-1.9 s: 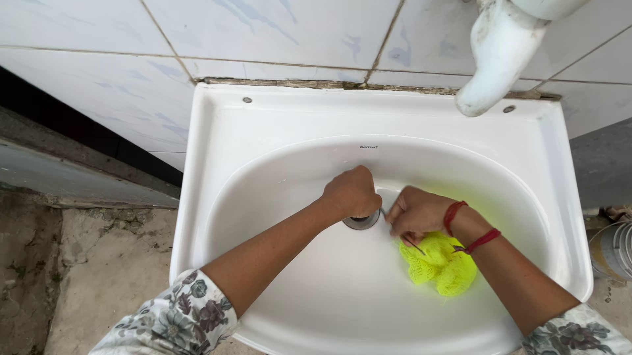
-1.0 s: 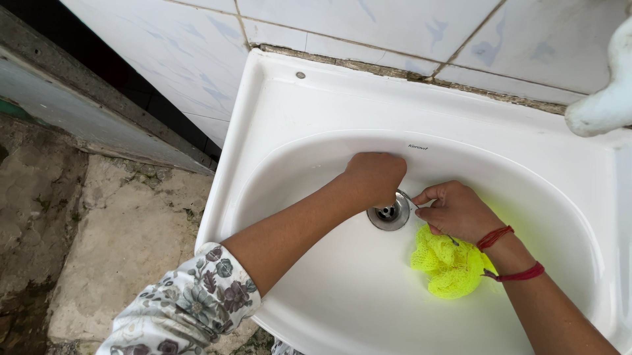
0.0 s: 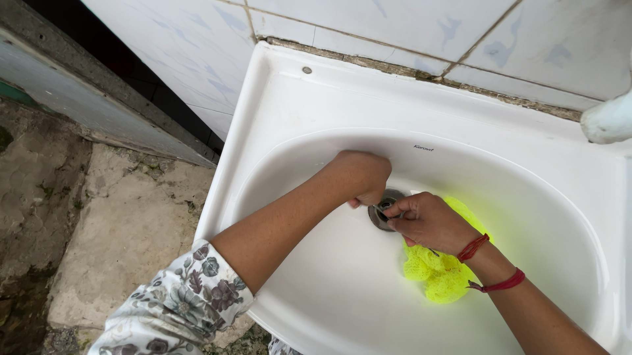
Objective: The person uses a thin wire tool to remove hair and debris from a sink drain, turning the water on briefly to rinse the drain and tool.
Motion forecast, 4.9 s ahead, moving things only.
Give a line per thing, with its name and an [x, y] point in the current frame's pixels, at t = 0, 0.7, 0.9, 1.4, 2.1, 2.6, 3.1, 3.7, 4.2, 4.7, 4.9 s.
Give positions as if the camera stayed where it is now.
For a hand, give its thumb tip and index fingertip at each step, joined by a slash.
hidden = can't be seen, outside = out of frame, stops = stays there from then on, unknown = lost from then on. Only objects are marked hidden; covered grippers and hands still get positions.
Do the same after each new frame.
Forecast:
thin metal wire tool: [377, 209] [385, 216] [389, 206] [387, 202] [387, 195] [380, 196] [380, 203] [382, 205] [381, 207] stops
neon yellow mesh scrubber: [440, 266] [440, 266] [440, 266] [440, 266] [442, 243] [418, 234] [420, 242] [421, 245] stops
left hand: [353, 195]/[360, 199] [401, 185]/[390, 201] [416, 180]/[397, 199] [413, 184]/[402, 198] [393, 233]/[380, 233] [383, 234]/[377, 210] [394, 250]/[368, 212] [389, 259]/[364, 215] [391, 259]/[367, 216] [389, 258]/[366, 215] [389, 263]/[366, 228]
right hand: [390, 224]/[386, 219] [419, 226]/[407, 211] [437, 177]/[422, 185] [438, 194]/[438, 197] [429, 196]/[424, 197] [427, 199]/[413, 194] [414, 199]/[407, 200] [416, 205]/[410, 207] [412, 199]/[402, 202] [415, 205]/[408, 209] [416, 206]/[410, 210]

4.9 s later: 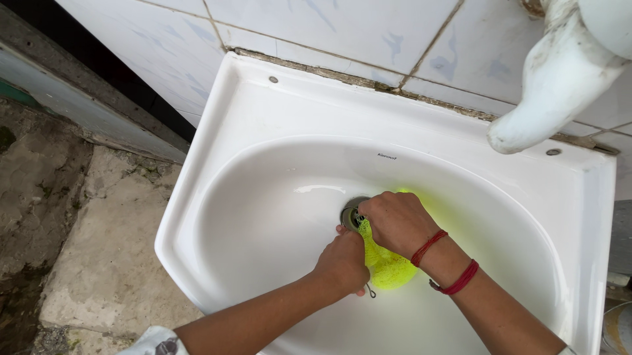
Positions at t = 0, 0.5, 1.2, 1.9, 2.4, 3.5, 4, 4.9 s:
thin metal wire tool: [345, 218] [353, 231] [352, 206] [355, 214] [356, 210] [355, 201] stops
left hand: [355, 274]/[336, 239] [373, 288]/[360, 274] [334, 255]/[339, 248] [343, 271]/[346, 256] [342, 252]/[347, 244] [333, 241]/[338, 239] [335, 243]/[337, 239] [336, 241]/[339, 234]
right hand: [381, 219]/[376, 222] [383, 225]/[377, 226] [381, 210]/[376, 213] [392, 220]/[387, 225] [384, 211]/[378, 212] [386, 213]/[380, 214] [387, 211]/[380, 211] [387, 208]/[381, 208]

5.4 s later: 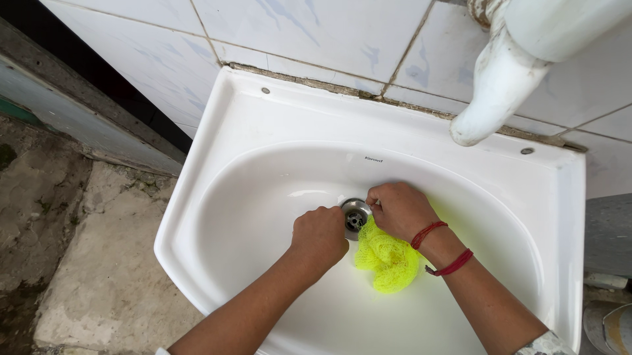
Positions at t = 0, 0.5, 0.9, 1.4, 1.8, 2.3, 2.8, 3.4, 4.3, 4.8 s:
thin metal wire tool: [349, 201] [352, 201] [354, 202] [352, 203] [356, 201] [345, 203] [337, 217] [345, 216] [333, 225] [330, 223]
left hand: [327, 243]/[329, 239] [333, 244]/[335, 238] [331, 241]/[334, 235] [333, 243]/[334, 235] [336, 225]/[333, 222] [322, 225]/[320, 219] [308, 233]/[311, 235] [319, 239]/[324, 240] [336, 206]/[336, 208] [336, 205]/[339, 202]
right hand: [378, 208]/[374, 209] [382, 215]/[379, 215] [383, 210]/[379, 209] [385, 223]/[380, 223] [379, 210]/[380, 209] [366, 217]/[366, 213] [359, 225]/[363, 226] [366, 220]/[365, 221] [351, 248]/[354, 243] [348, 242]/[347, 242]

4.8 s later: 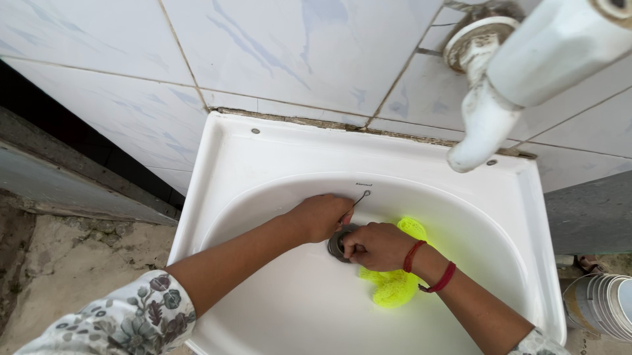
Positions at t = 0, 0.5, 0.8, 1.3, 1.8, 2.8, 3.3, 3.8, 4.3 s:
left hand: [336, 226]/[339, 223] [347, 233]/[348, 224] [346, 237]/[350, 226] [344, 232]/[348, 227] [335, 232]/[338, 229] [341, 232]/[341, 229] [347, 231]/[347, 227] [335, 244]/[348, 225] [331, 240]/[346, 223]
right hand: [354, 260]/[352, 260] [351, 261]/[351, 264] [352, 259]/[349, 259] [357, 262]/[356, 264] [354, 260]/[352, 262] [352, 261]/[351, 264] [350, 262]/[347, 264] [339, 257]/[338, 256] [338, 257]/[337, 257]

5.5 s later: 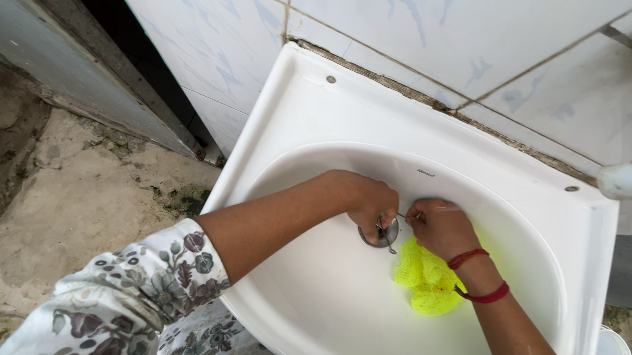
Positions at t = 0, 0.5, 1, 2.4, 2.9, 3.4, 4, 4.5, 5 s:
thin metal wire tool: [394, 214] [395, 213] [397, 232] [390, 249] [392, 233] [393, 233] [396, 225] [396, 229] [390, 215]
left hand: [368, 239]/[378, 227] [367, 236]/[362, 236] [365, 239]/[364, 242] [357, 247]/[359, 247] [356, 238]/[358, 237] [357, 241]/[357, 241] [361, 232]/[356, 241] [362, 235]/[357, 241] [349, 223]/[352, 222]
right hand: [412, 219]/[412, 221] [409, 229]/[412, 228] [424, 245]/[422, 251] [414, 257]/[413, 263] [406, 240]/[406, 245] [412, 242]/[411, 247] [419, 239]/[415, 242] [414, 241]/[414, 245] [403, 226]/[403, 226]

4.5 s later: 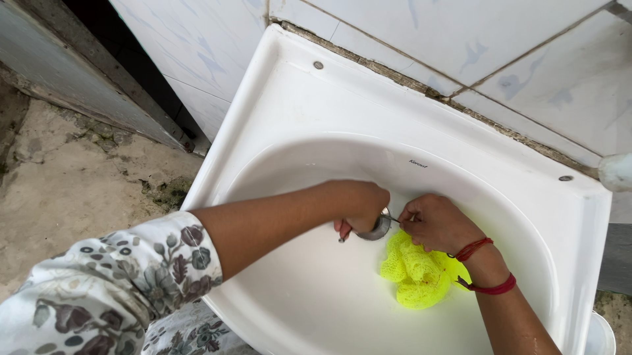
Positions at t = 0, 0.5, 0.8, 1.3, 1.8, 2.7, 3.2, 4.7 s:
thin metal wire tool: [386, 215] [380, 201] [379, 205] [370, 208] [378, 203] [372, 215] [354, 219] [350, 220]
left hand: [352, 221]/[348, 228] [339, 209]/[342, 208] [337, 205]/[341, 203] [335, 204]/[340, 202] [359, 199]/[368, 185] [373, 200]/[375, 191] [358, 201]/[361, 194] [357, 206]/[362, 198]
right hand: [405, 226]/[405, 230] [394, 211]/[393, 211] [390, 215]/[389, 215] [377, 228]/[377, 233] [385, 214]/[384, 215] [373, 214]/[373, 219] [355, 216]/[355, 221] [351, 222]/[351, 227]

